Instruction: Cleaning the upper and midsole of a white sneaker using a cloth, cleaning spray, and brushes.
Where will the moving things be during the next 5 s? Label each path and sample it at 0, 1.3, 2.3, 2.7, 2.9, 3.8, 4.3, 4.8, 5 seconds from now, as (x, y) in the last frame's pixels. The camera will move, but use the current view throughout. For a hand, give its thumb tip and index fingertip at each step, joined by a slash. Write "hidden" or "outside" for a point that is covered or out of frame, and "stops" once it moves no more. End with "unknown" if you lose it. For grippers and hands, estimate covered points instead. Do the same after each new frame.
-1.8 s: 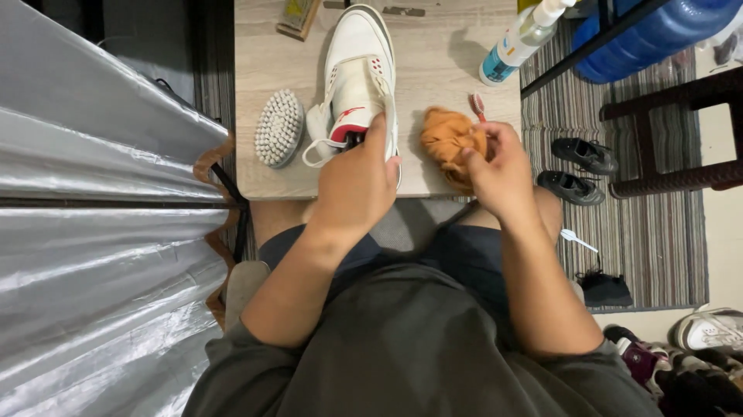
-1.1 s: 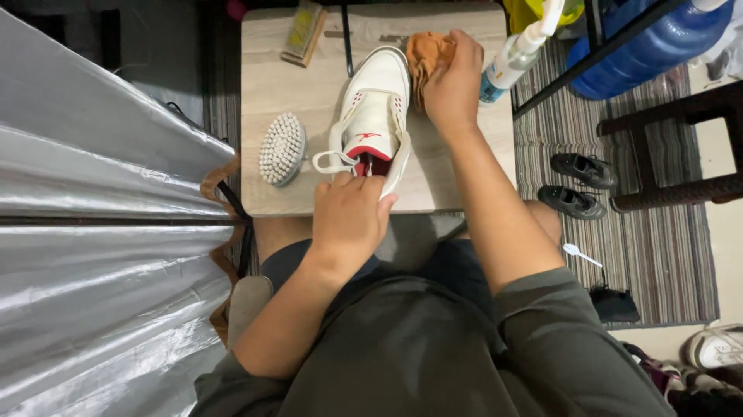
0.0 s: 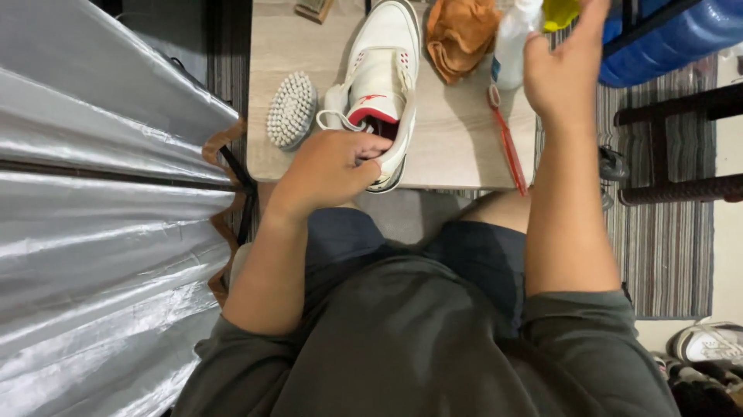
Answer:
white sneaker with red lining: (378, 93) (373, 90) (391, 85) stops
spray bottle with blue label: (514, 43) (504, 161) (440, 226) (436, 227) (443, 237) (437, 220) (441, 227) (449, 224) (501, 153)
left hand: (370, 164)/(398, 148) (386, 164)/(382, 157) (394, 172)/(398, 138) (395, 172)/(399, 138) stops
right hand: (542, 35)/outside (513, 167)/(498, 93) (462, 183)/(419, 170) (460, 192)/(443, 151) (461, 216)/(430, 171) (439, 166)/(418, 163) (438, 181)/(420, 169) (454, 179)/(433, 161) (539, 119)/(533, 88)

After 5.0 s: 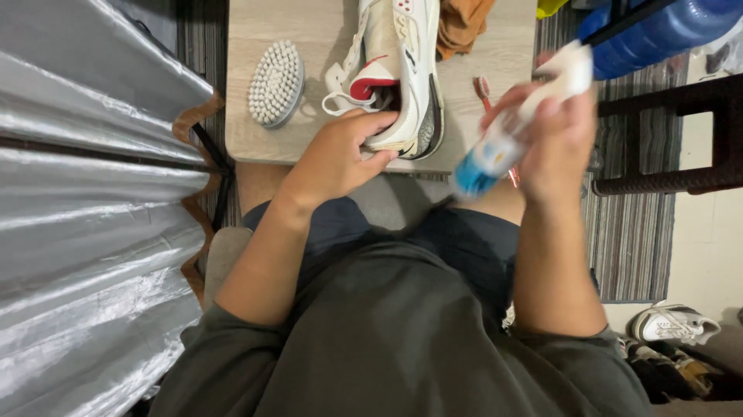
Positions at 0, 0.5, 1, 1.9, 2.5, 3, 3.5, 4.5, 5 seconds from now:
spray bottle with blue label: (511, 133) (557, 22) (536, 48) stops
red toothbrush: (486, 102) (486, 102) (486, 102) (468, 155) (501, 126) (507, 108) (503, 129) (481, 173) (489, 182)
left hand: (396, 153)/(401, 113) (383, 154)/(395, 119) (383, 158)/(392, 121) (419, 151)/(418, 108) (409, 122)/(407, 112) (419, 120)/(418, 123) (418, 120)/(414, 124) (425, 122)/(420, 124) (428, 117)/(422, 123)
right hand: (550, 99)/(540, 67) outside (541, 77)/(577, 62) (437, 201)/(444, 166) (433, 176)/(435, 141) (438, 160)/(440, 127) (433, 178)/(438, 146) (431, 206)/(436, 176) (432, 204)/(440, 176)

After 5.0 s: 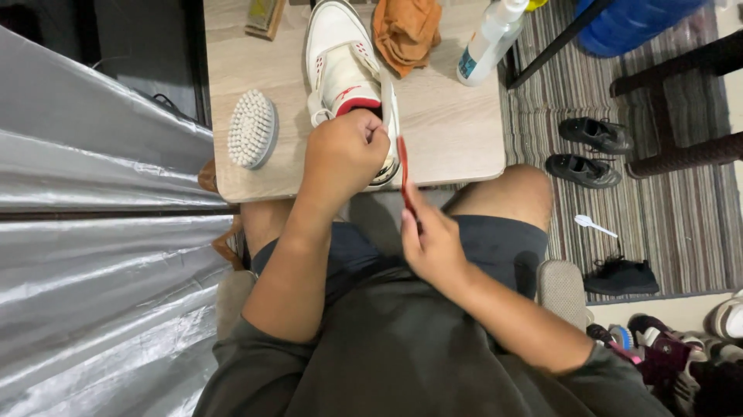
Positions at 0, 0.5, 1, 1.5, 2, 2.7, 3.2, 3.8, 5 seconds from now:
white sneaker with red lining: (348, 83) (351, 87) (360, 94) (362, 102) stops
red toothbrush: (406, 189) (399, 171) (405, 169) (409, 169) (409, 166) (405, 190) (404, 189) (400, 191) (398, 180)
left hand: (383, 133)/(381, 138) (378, 134)/(380, 138) (380, 144)/(384, 148) (364, 147)/(365, 163) (364, 146)/(367, 163) (354, 157)/(349, 169) (358, 149)/(376, 151) stops
right hand: (407, 215)/(408, 186) (397, 195)/(401, 165) (405, 193)/(406, 166) (413, 190)/(413, 164) (412, 187)/(415, 160) (407, 202)/(405, 180) (413, 205)/(400, 184) (408, 207)/(402, 184) (420, 196)/(401, 178)

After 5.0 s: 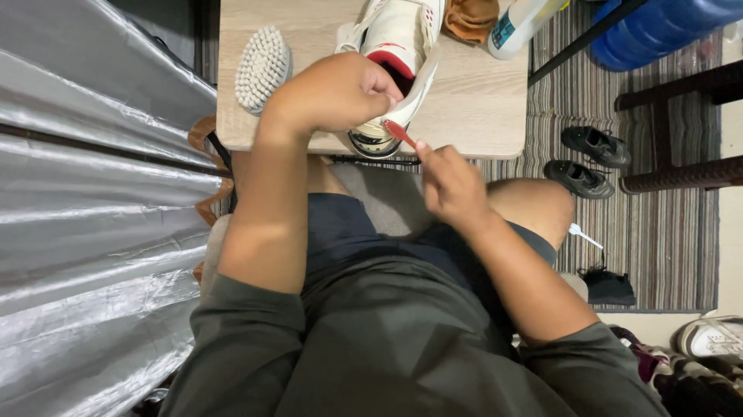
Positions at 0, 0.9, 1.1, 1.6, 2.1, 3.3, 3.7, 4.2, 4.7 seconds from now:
red toothbrush: (416, 146) (423, 138) (444, 136) (449, 133) (461, 118) (447, 133) (434, 138) (416, 169) (429, 156)
left hand: (383, 101)/(400, 110) (385, 101)/(396, 116) (386, 100)/(402, 112) (387, 101)/(402, 115) (388, 100)/(404, 113) (404, 145)/(403, 104) (401, 145)/(395, 117) (391, 158)/(393, 132) (387, 172)/(387, 143)
right hand: (434, 169)/(420, 144) (448, 156)/(428, 133) (468, 147)/(446, 129) (473, 144)/(451, 125) (484, 136)/(465, 110) (447, 142)/(442, 119) (434, 149)/(430, 126) (415, 179)/(412, 163) (432, 170)/(431, 151)

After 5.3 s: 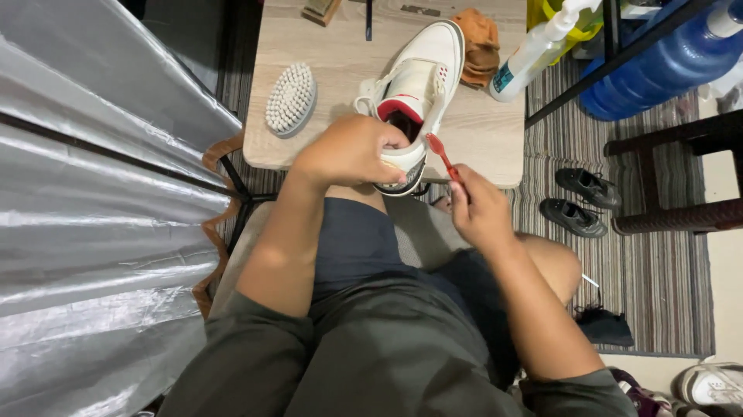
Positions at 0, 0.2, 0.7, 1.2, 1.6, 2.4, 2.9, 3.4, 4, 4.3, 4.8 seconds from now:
red toothbrush: (453, 174) (441, 192) (452, 170) (457, 163) (439, 187) (444, 173) (433, 186) (421, 199) (442, 181) (432, 182) (438, 176)
left hand: (404, 185)/(404, 156) (402, 182)/(403, 155) (402, 180)/(404, 154) (411, 176)/(409, 150) (412, 172)/(409, 149) (415, 174)/(415, 151) (411, 173)/(410, 149) (407, 178)/(409, 150) (400, 179)/(402, 146) (408, 180)/(409, 145) (415, 182)/(415, 150)
right hand: (452, 186)/(451, 169) (436, 199)/(437, 185) (448, 182)/(448, 167) (455, 177)/(457, 161) (434, 203)/(438, 190) (442, 191)/(437, 177) (430, 202)/(428, 194) (417, 213)/(420, 198) (442, 192)/(443, 176) (434, 193)/(435, 176) (441, 187)/(440, 171)

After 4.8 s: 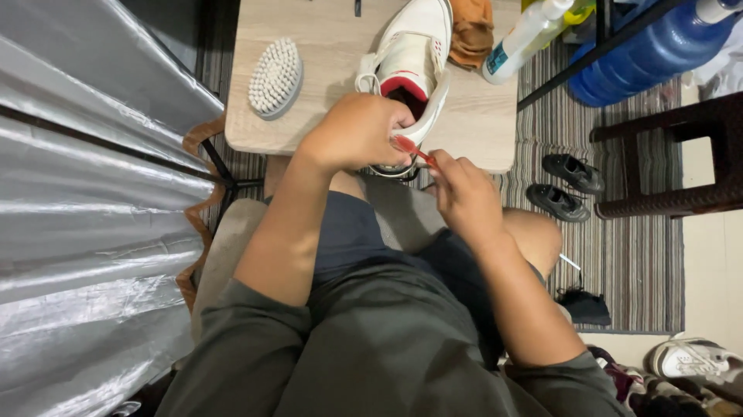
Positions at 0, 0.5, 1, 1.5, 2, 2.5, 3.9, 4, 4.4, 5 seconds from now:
red toothbrush: (431, 161) (440, 156) (433, 156) (446, 153) (458, 149) (457, 148) (438, 163) (439, 160) (427, 166) (419, 167)
left hand: (408, 167)/(408, 133) (409, 165)/(410, 130) (407, 162)/(404, 128) (406, 163)/(404, 130) (407, 164)/(406, 133) (402, 164)/(402, 132) (394, 156)/(397, 128) stops
right hand: (433, 172)/(433, 156) (443, 165)/(442, 149) (436, 166)/(436, 150) (452, 160)/(448, 143) (461, 156)/(458, 143) (459, 157)/(456, 143) (441, 174)/(440, 158) (444, 169)/(443, 154) (430, 178)/(429, 162) (423, 181)/(422, 164)

